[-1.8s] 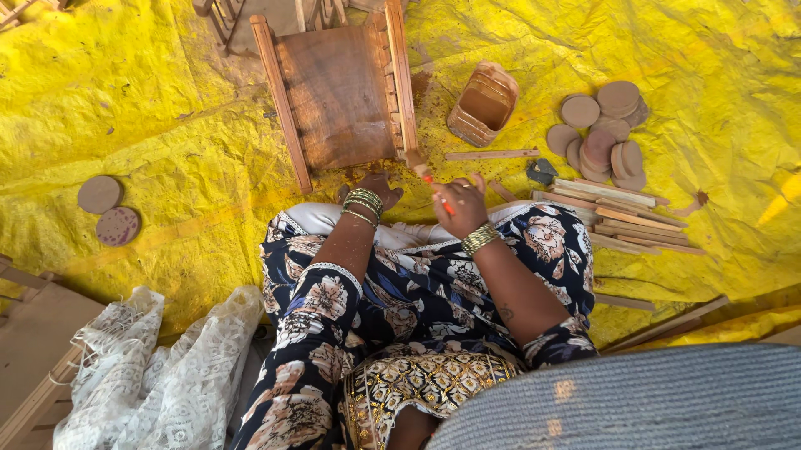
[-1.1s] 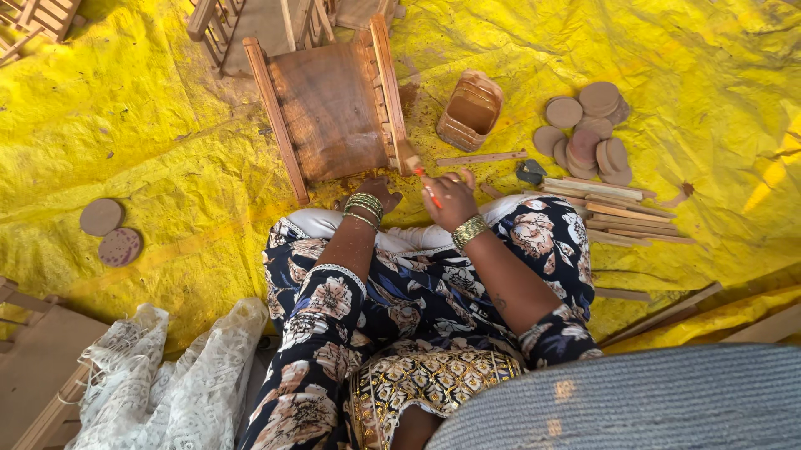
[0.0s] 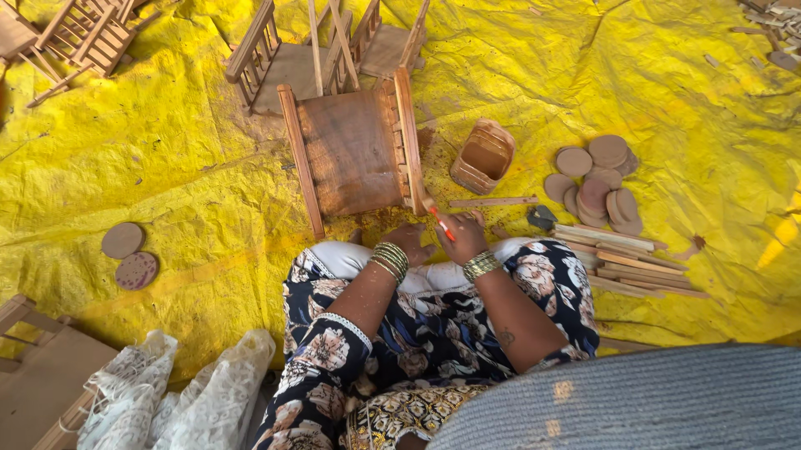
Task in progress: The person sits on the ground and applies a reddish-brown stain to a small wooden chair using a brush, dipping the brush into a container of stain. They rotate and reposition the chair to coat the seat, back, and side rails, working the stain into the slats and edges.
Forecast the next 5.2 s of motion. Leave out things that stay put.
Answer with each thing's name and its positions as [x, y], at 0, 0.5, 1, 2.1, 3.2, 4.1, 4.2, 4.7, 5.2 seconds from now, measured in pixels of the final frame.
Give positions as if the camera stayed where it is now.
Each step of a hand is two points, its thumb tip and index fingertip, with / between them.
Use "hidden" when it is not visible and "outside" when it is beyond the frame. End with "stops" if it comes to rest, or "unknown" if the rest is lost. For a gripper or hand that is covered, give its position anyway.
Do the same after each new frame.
orange-handled paintbrush: [437, 216] [410, 175] [377, 61] [332, 49] [340, 62] [356, 81] [356, 93] [354, 97] [361, 115]
left hand: [436, 249]/[422, 224] [415, 234]/[411, 207] [415, 228]/[410, 203] [401, 225]/[400, 200] stops
right hand: [439, 230]/[435, 212] [412, 191]/[412, 174] [383, 70]/[380, 64] [335, 58]/[332, 41] [340, 69]/[339, 52] [358, 90]/[362, 78] [358, 101]/[357, 80] [359, 107]/[363, 93] [362, 118]/[367, 108]

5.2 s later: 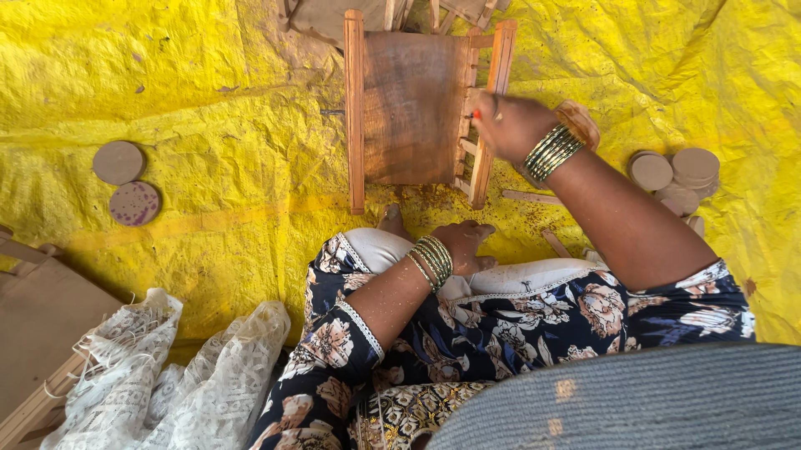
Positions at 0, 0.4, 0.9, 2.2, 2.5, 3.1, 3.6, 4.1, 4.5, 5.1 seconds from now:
orange-handled paintbrush: [476, 114] [466, 159] [462, 183] [507, 173] [466, 229] [511, 174] [571, 174] [584, 188] [613, 177] [653, 151]
left hand: [493, 265]/[490, 225] [495, 264]/[491, 226] [493, 265]/[489, 226] [503, 295]/[501, 259] [505, 300]/[505, 260] [502, 291]/[502, 255] [507, 286]/[504, 248] [533, 263]/[525, 229] [538, 213]/[519, 191] [541, 197]/[538, 189]
right hand: [476, 119]/[486, 105] [466, 161]/[471, 151] [460, 185]/[463, 177] [501, 171]/[504, 160] [464, 227]/[463, 218] [507, 180]/[517, 163] [570, 186]/[583, 187] [588, 188]/[589, 185] [613, 175]/[614, 175] [658, 157]/[662, 153]

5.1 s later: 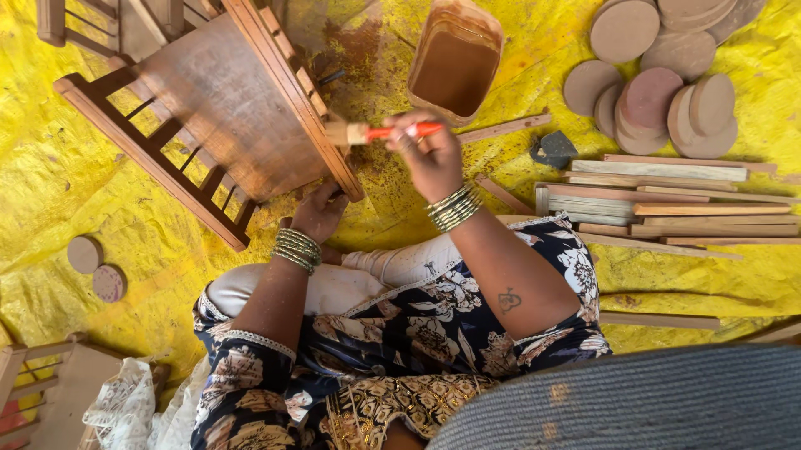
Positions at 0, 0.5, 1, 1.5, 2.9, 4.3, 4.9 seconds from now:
orange-handled paintbrush: [379, 132] [399, 146] [387, 159] [399, 148] [365, 141] [376, 129] [364, 145]
right hand: [392, 136]/[397, 127] [398, 134]/[405, 132] [390, 143]/[398, 139] [401, 132]/[409, 130] [380, 146]/[383, 144] [400, 128]/[405, 131] [370, 134]/[372, 132]

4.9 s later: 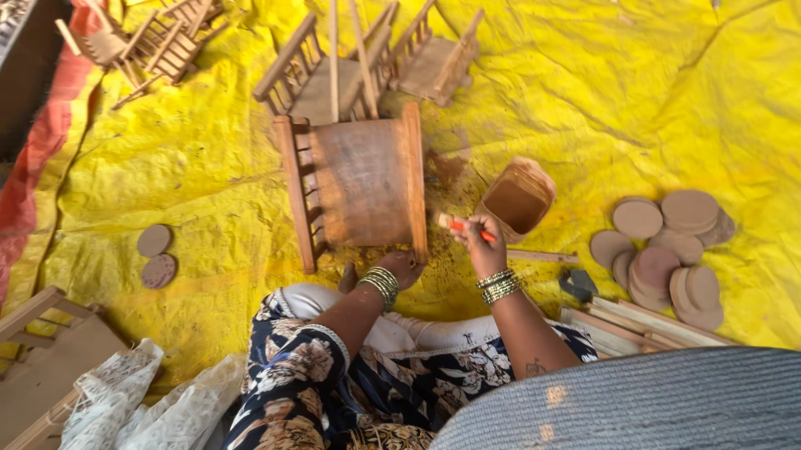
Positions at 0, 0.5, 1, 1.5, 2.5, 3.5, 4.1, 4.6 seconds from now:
orange-handled paintbrush: [461, 228] [453, 237] [456, 233] [463, 230] [466, 217] [450, 210] [453, 166] [447, 182]
left hand: [427, 264]/[417, 255] [417, 274]/[409, 261] [419, 273]/[408, 258] [419, 274]/[407, 257] [420, 272]/[407, 256] [421, 244]/[405, 233] [423, 238]/[416, 231] [420, 239]/[412, 238]
right hand: [470, 221]/[470, 221] [462, 230]/[461, 227] [467, 226]/[463, 224] [475, 221]/[471, 221] [488, 221]/[482, 217] [462, 208]/[459, 208] [459, 168]/[464, 163] [452, 177]/[460, 175]

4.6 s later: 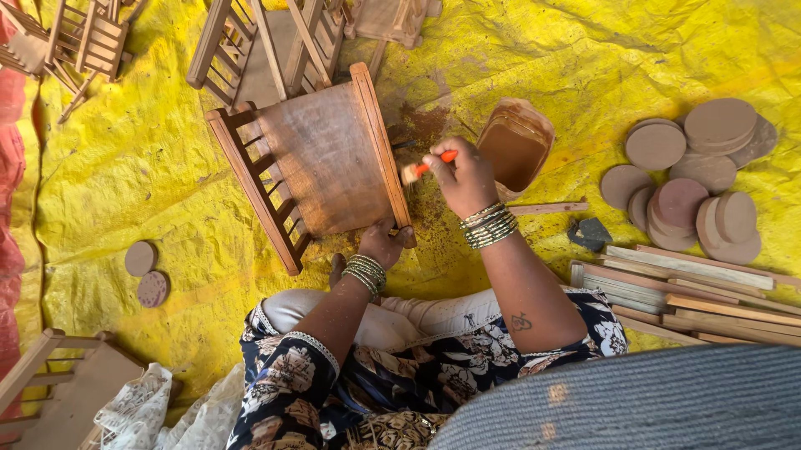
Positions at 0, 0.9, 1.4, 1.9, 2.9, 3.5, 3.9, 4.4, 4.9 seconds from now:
orange-handled paintbrush: [425, 166] [429, 144] [422, 129] [422, 123] [418, 88] [426, 82] [440, 106] [423, 118] [421, 196]
right hand: [430, 159]/[440, 154] [444, 140]/[446, 139] [445, 147]/[443, 140] [439, 147]/[438, 138] [427, 106]/[425, 97] [436, 104]/[434, 95] [458, 102]/[455, 99] [428, 133]/[428, 124] [420, 204]/[420, 194]

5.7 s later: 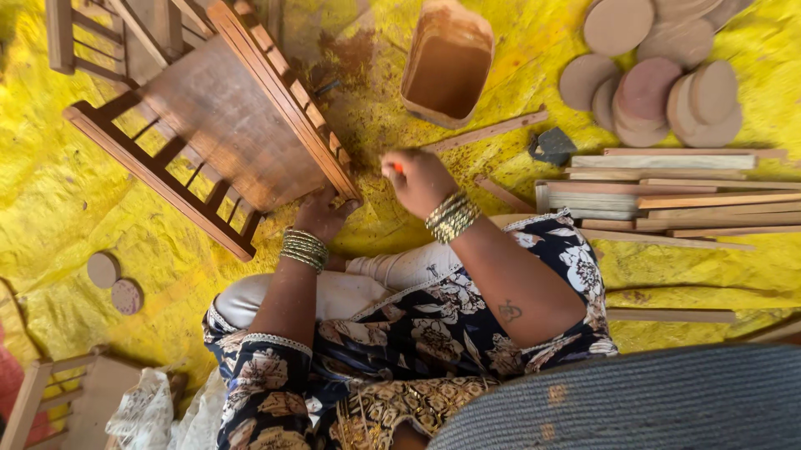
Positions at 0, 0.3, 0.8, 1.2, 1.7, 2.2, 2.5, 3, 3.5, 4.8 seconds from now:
orange-handled paintbrush: [393, 166] [372, 115] [371, 135] [380, 123] [373, 136] [374, 130] [365, 149] [439, 79] [437, 103] [418, 78]
left hand: [358, 203]/[345, 185] [361, 195]/[349, 185] [358, 204]/[341, 198] [355, 204]/[344, 199] [356, 205]/[349, 194] [359, 202]/[352, 189] [355, 200]/[343, 192] [333, 202]/[302, 170] [348, 211]/[323, 185] [340, 202]/[307, 172]
right hand: [381, 170]/[382, 166] [393, 122]/[387, 116] [377, 140]/[374, 134] [395, 120]/[390, 117] [400, 114]/[400, 113] [401, 108]/[400, 107] [375, 122]/[373, 125] [465, 73]/[458, 69] [426, 98]/[431, 93] [458, 70]/[453, 72]

